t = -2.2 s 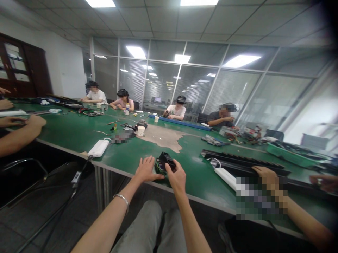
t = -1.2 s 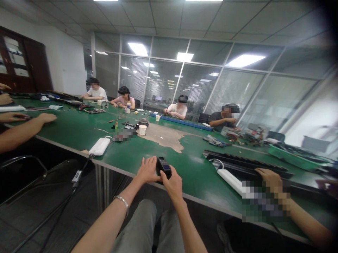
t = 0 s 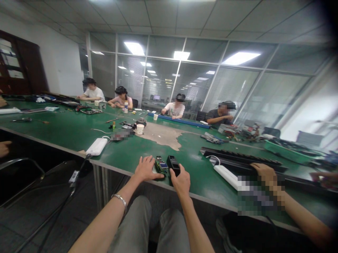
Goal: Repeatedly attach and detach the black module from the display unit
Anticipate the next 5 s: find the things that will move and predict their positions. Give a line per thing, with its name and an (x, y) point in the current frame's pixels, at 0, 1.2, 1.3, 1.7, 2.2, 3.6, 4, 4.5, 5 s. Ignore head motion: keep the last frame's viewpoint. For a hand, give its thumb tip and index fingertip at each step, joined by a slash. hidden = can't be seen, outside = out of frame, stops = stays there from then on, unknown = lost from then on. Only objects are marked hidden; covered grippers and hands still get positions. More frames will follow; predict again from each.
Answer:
black module: (173, 165) (160, 163) (160, 163) (158, 162) (174, 159) (173, 165) (173, 164) (160, 158) (158, 160)
left hand: (162, 176)/(156, 159) (159, 175)/(154, 157) (159, 174)/(154, 157) (157, 173)/(152, 154) stops
right hand: (172, 169)/(181, 164) (159, 167)/(166, 160) (158, 167)/(166, 160) (157, 164)/(161, 159) (175, 163)/(182, 157) (184, 166)/(185, 164) (175, 165)/(179, 163) (160, 158)/(164, 157) (158, 164)/(165, 160)

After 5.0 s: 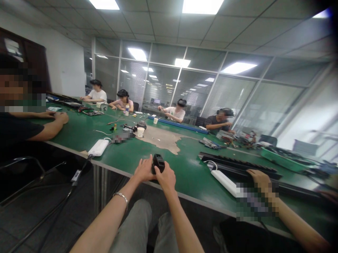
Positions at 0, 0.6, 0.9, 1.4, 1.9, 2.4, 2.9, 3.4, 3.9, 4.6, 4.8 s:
black module: (158, 163) (158, 165) (162, 159) (175, 167) (174, 169) (165, 160) (160, 162) (159, 166) (165, 158) (173, 168) (173, 168)
left hand: (157, 176)/(152, 155) (156, 173)/(153, 154) (159, 176)/(153, 154) (161, 178)/(154, 156) (161, 179)/(153, 156) (160, 179)/(152, 156) (159, 177)/(153, 156) (156, 175)/(152, 155) (160, 179)/(154, 157) (162, 179)/(156, 160) (162, 179)/(156, 160)
right hand: (158, 167)/(164, 163) (158, 169)/(163, 166) (161, 162)/(168, 157) (175, 170)/(181, 167) (174, 173)/(181, 168) (166, 163)/(170, 159) (160, 165)/(164, 162) (158, 170)/(166, 165) (167, 162)/(172, 158) (171, 172)/(182, 167) (173, 172)/(179, 168)

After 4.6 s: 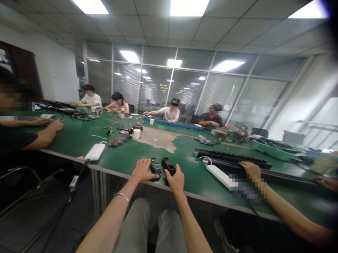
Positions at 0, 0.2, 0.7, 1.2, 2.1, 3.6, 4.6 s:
black module: (169, 166) (169, 166) (160, 159) (156, 162) (163, 156) (157, 160) (156, 164)
left hand: (159, 177)/(152, 160) (159, 177)/(152, 160) (158, 176)/(152, 161) (156, 174)/(151, 159) (157, 174)/(150, 155) stops
right hand: (168, 170)/(178, 164) (169, 169)/(175, 165) (161, 162)/(165, 158) (156, 166)/(161, 161) (164, 160)/(170, 156) (157, 162)/(163, 157) (156, 166)/(161, 161)

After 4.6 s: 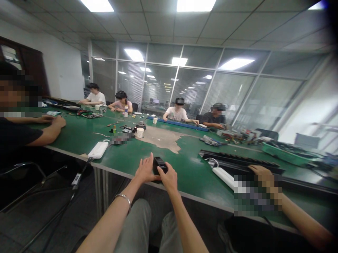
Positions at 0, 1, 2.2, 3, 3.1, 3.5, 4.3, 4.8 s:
black module: (160, 164) (174, 167) (159, 164) (160, 162) (163, 159) (172, 163) (172, 166) (163, 160)
left hand: (161, 177)/(153, 153) (163, 178)/(154, 155) (160, 176)/(152, 153) (160, 177)/(152, 153) (161, 177)/(152, 153) (162, 178)/(155, 157) (163, 177)/(155, 160) (162, 176)/(156, 160)
right hand: (160, 167)/(165, 162) (173, 172)/(182, 166) (160, 169)/(165, 161) (161, 164)/(166, 158) (164, 161)/(169, 156) (172, 166)/(178, 162) (173, 168)/(179, 165) (164, 162)/(169, 158)

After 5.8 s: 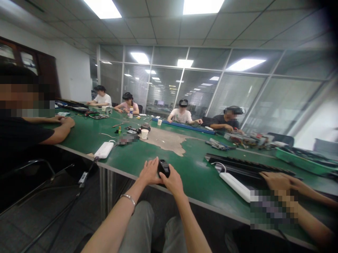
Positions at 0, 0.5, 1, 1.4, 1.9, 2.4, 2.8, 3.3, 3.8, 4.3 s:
black module: (164, 168) (166, 163) (177, 168) (176, 169) (170, 164) (164, 168) (164, 168) (164, 167) (177, 165) (176, 170)
right hand: (163, 173)/(169, 164) (167, 165)/(172, 161) (177, 170)/(183, 166) (175, 174)/(182, 168) (170, 166)/(176, 161) (165, 171)/(170, 165) (164, 172)/(171, 166) (163, 170)/(169, 164) (177, 168)/(183, 165) (175, 173)/(185, 167)

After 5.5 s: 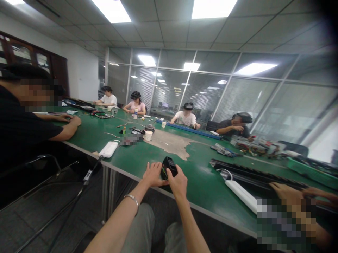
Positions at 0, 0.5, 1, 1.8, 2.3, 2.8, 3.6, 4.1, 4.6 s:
black module: (170, 167) (167, 170) (167, 171) (183, 173) (184, 175) (171, 168) (168, 172) (171, 167) (181, 173)
right hand: (170, 169)/(176, 165) (167, 173)/(173, 167) (167, 175)/(174, 169) (183, 176)/(190, 172) (184, 178)/(191, 174) (172, 171)/(178, 166) (167, 176)/(174, 169) (170, 169)/(177, 164) (180, 176)/(187, 170)

